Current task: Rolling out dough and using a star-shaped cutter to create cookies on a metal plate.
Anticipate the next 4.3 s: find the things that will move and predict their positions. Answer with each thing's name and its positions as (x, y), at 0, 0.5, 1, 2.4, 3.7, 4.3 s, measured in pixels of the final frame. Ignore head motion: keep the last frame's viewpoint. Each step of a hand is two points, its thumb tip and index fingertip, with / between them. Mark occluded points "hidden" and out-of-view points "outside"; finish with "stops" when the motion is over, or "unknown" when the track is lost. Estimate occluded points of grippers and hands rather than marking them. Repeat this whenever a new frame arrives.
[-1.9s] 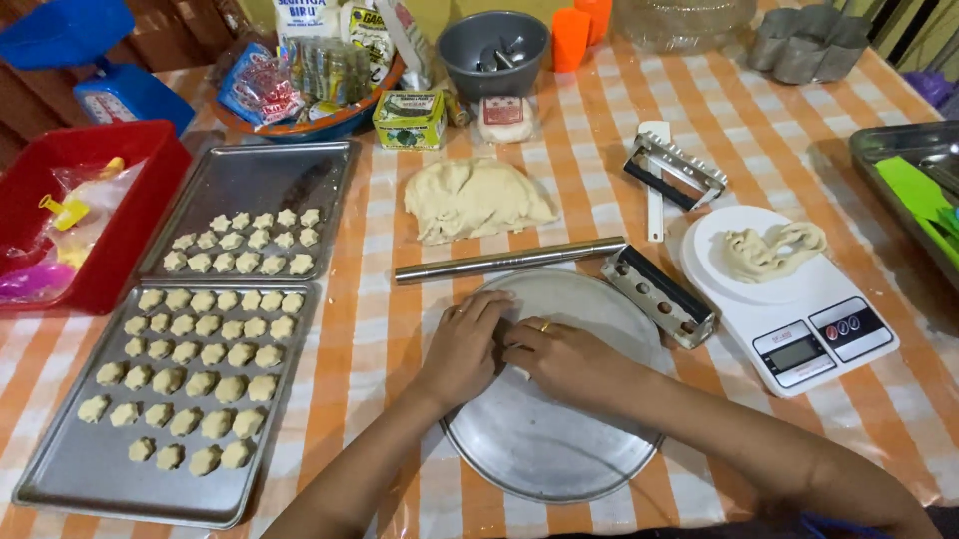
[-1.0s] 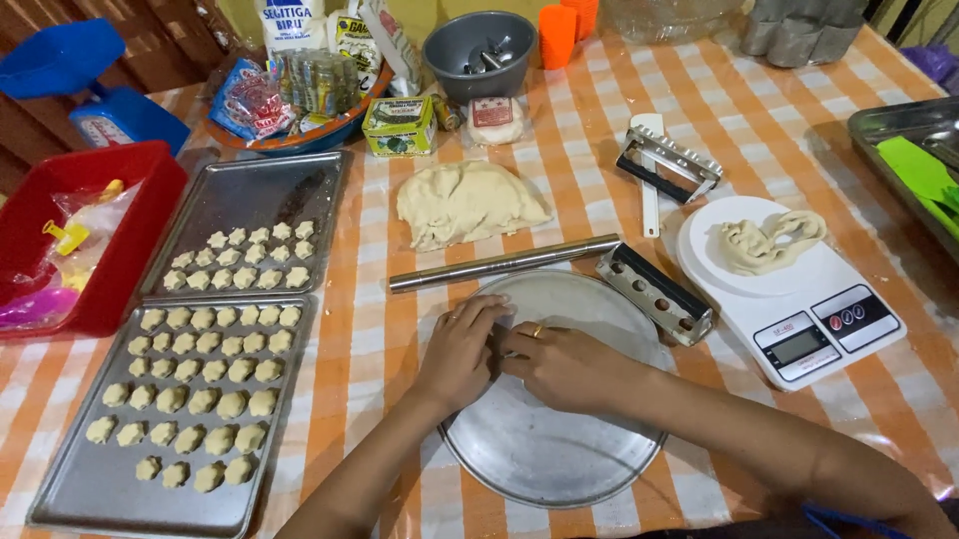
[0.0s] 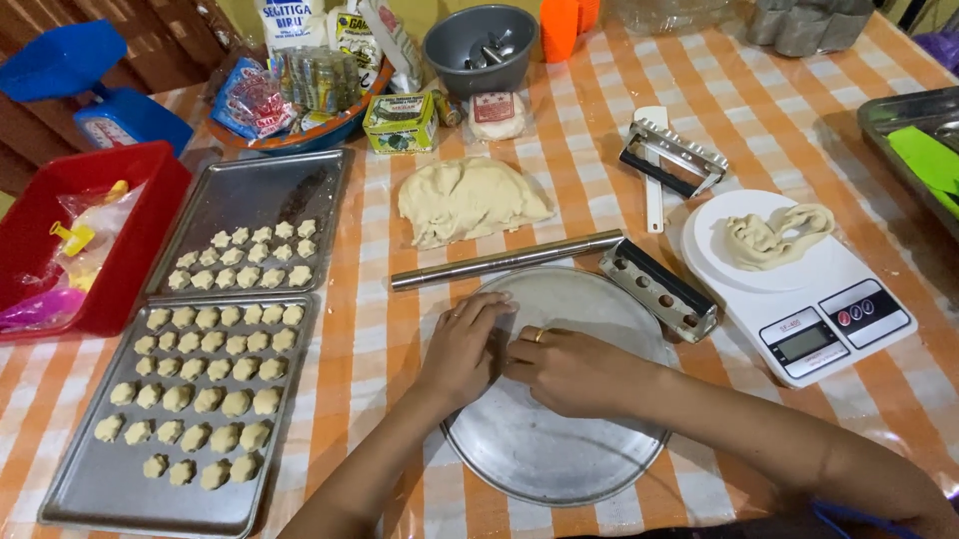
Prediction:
star-shaped dough cookie: hidden hidden hidden hidden (521, 348) (508, 317)
left hand: (483, 347)/(512, 312) (485, 350)/(512, 313) (487, 342)/(512, 311) (483, 341)/(513, 312) (483, 328)/(506, 305) (517, 333)/(511, 315)
right hand: (526, 372)/(521, 380) (528, 370)/(528, 377) (536, 355)/(531, 369) (545, 370)/(541, 372) (533, 358)/(518, 353) (526, 322)/(512, 308)

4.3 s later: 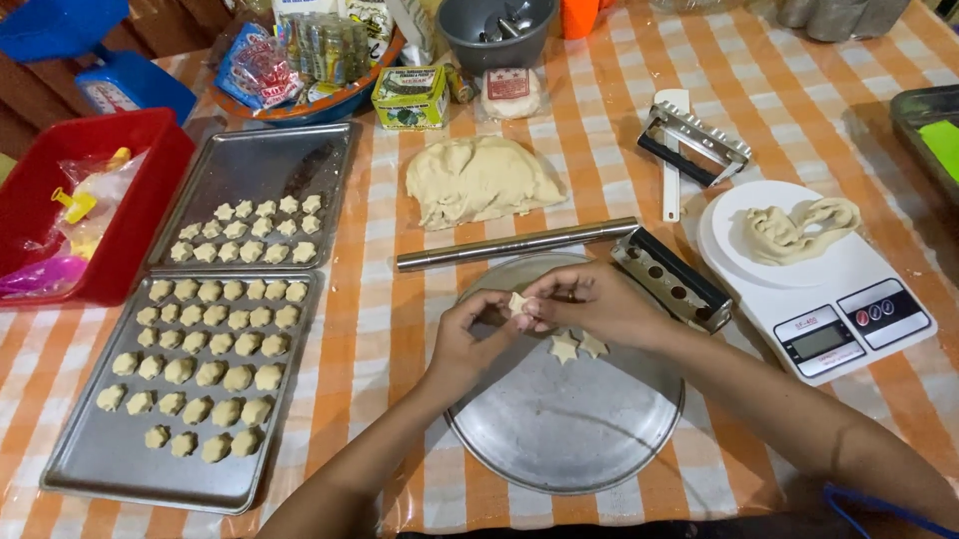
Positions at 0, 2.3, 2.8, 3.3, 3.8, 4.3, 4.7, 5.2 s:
star-shaped dough cookie: (518, 304) (197, 207) (195, 210) stops
left hand: (526, 320)/(519, 301) (193, 209)/(196, 210) (183, 205)/(184, 206) (436, 231)/(434, 209) (565, 368)/(553, 308) (569, 374)/(557, 315) (562, 363)/(545, 288) (562, 357)/(547, 292)

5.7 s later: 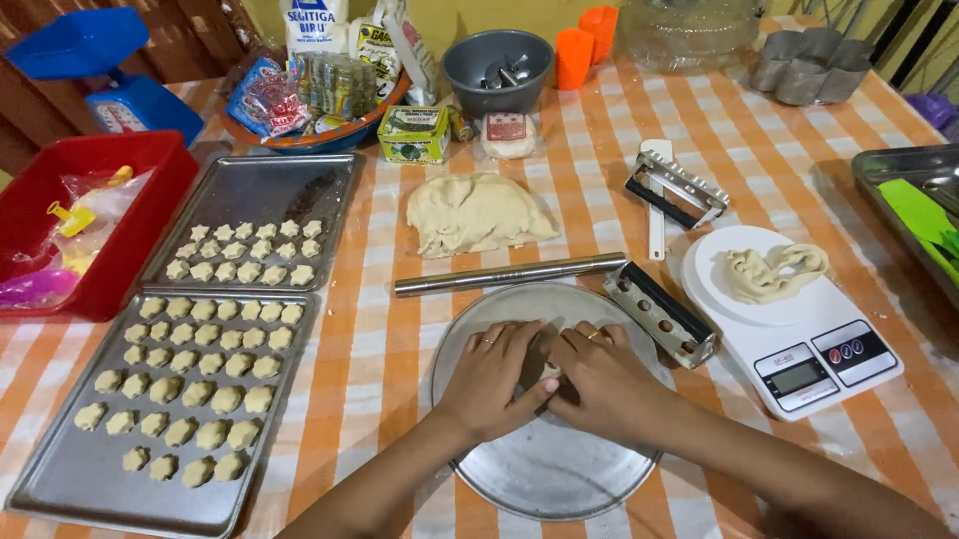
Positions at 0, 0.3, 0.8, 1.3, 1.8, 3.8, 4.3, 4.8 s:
star-shaped dough cookie: (551, 371) hidden hidden hidden (556, 384) hidden (320, 208) (320, 208)
left hand: (556, 378)/(543, 323) (553, 377)/(545, 322) (549, 377)/(542, 324) (542, 375)/(536, 327) (540, 372)/(538, 329) (316, 193)/(315, 202) (481, 296)/(479, 275) (544, 357)/(557, 317)
right hand: (546, 390)/(554, 366) (552, 381)/(559, 377) (556, 389)/(552, 385) stops

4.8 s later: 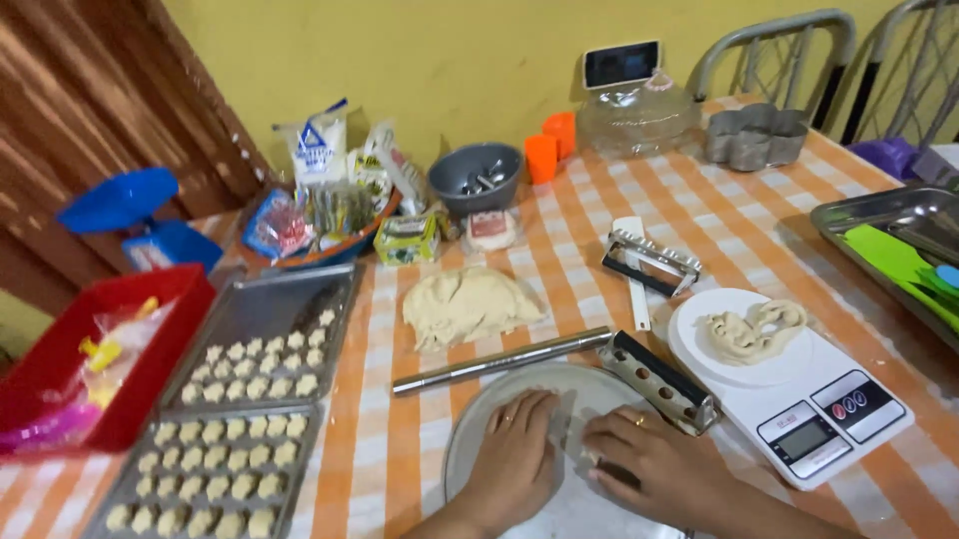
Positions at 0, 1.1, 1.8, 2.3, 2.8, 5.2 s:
star-shaped dough cookie: (597, 445) (597, 445) (597, 449) (600, 458) (591, 467) hidden
left hand: (548, 442)/(556, 397) (558, 442)/(565, 408) (569, 450)/(565, 412) (571, 452)/(565, 412) (592, 484)/(582, 456) (309, 294)/(294, 275)
right hand: (589, 472)/(584, 446) (589, 466)/(593, 444) (592, 458)/(588, 437) (596, 463)/(596, 451) (598, 472)/(595, 466) (612, 482)/(589, 471)

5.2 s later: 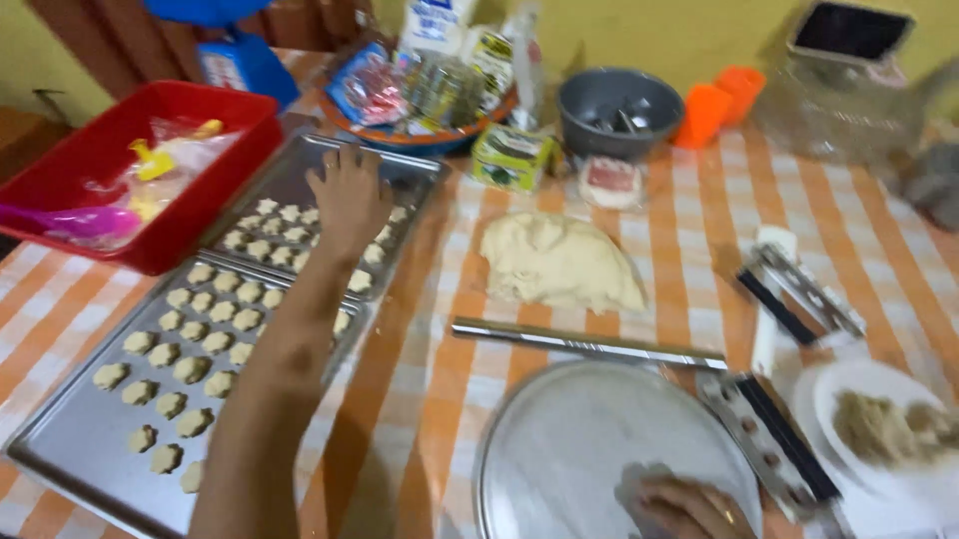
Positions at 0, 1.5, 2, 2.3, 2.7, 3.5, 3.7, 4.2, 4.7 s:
small lump of dough scraps: (895, 430) (863, 413) outside outside (904, 448) (889, 445) stops
metal multi-cookie cutter with black handle: (799, 295) (799, 295) (799, 295) (799, 295) (799, 295) (799, 295) (799, 295) (799, 295) (819, 302)
left hand: (381, 184)/(371, 156) (629, 503)/(638, 454) (631, 498)/(632, 448) (626, 497)/(629, 446) (627, 493)/(624, 435) (613, 502)/(607, 438) (614, 487)/(610, 432) (500, 334)/(507, 308) (554, 305)/(552, 280)
right hand: (660, 532)/(635, 507) (845, 414)/(881, 404) outside (943, 417)/outside (887, 423)/(910, 404) (531, 251)/(530, 234) (542, 250)/(536, 231) (556, 283)/(550, 261) (701, 272)/(693, 254)

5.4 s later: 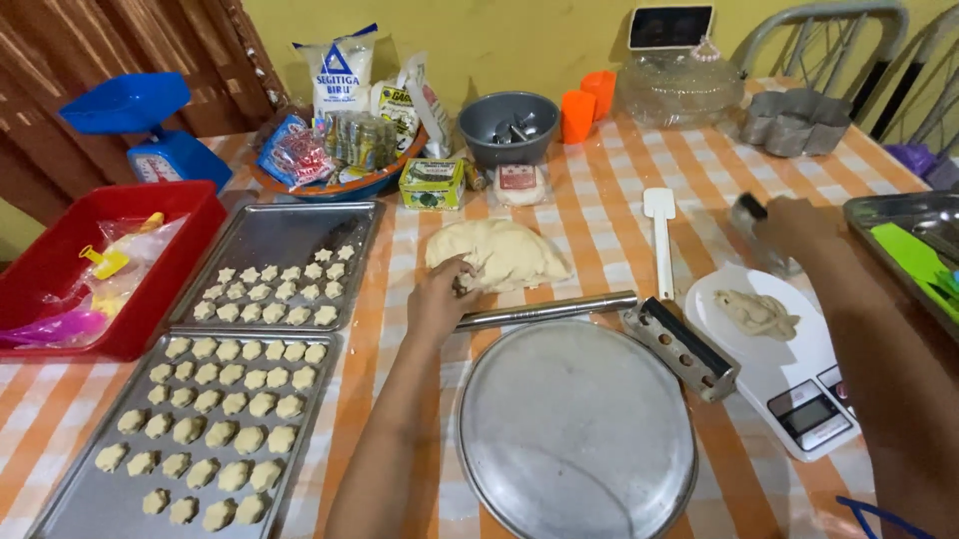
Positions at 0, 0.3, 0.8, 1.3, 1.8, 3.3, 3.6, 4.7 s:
white spatula: (662, 243) (662, 243) (662, 222) (575, 234) (513, 203) (566, 260) (590, 263) (546, 241)
left hand: (478, 293)/(470, 278) (479, 298)/(487, 259) (459, 289)/(482, 251) (469, 288)/(472, 271) (466, 295)/(460, 281) (462, 291)/(453, 279) (467, 290)/(454, 280) (458, 301)/(456, 270)
right hand: (766, 226)/(773, 234) (668, 230)/(693, 197) (645, 220)/(661, 208) (528, 242)/(533, 228) (486, 229)/(495, 249) (517, 275)/(515, 276) (528, 288)/(542, 281) (493, 257)/(499, 265)

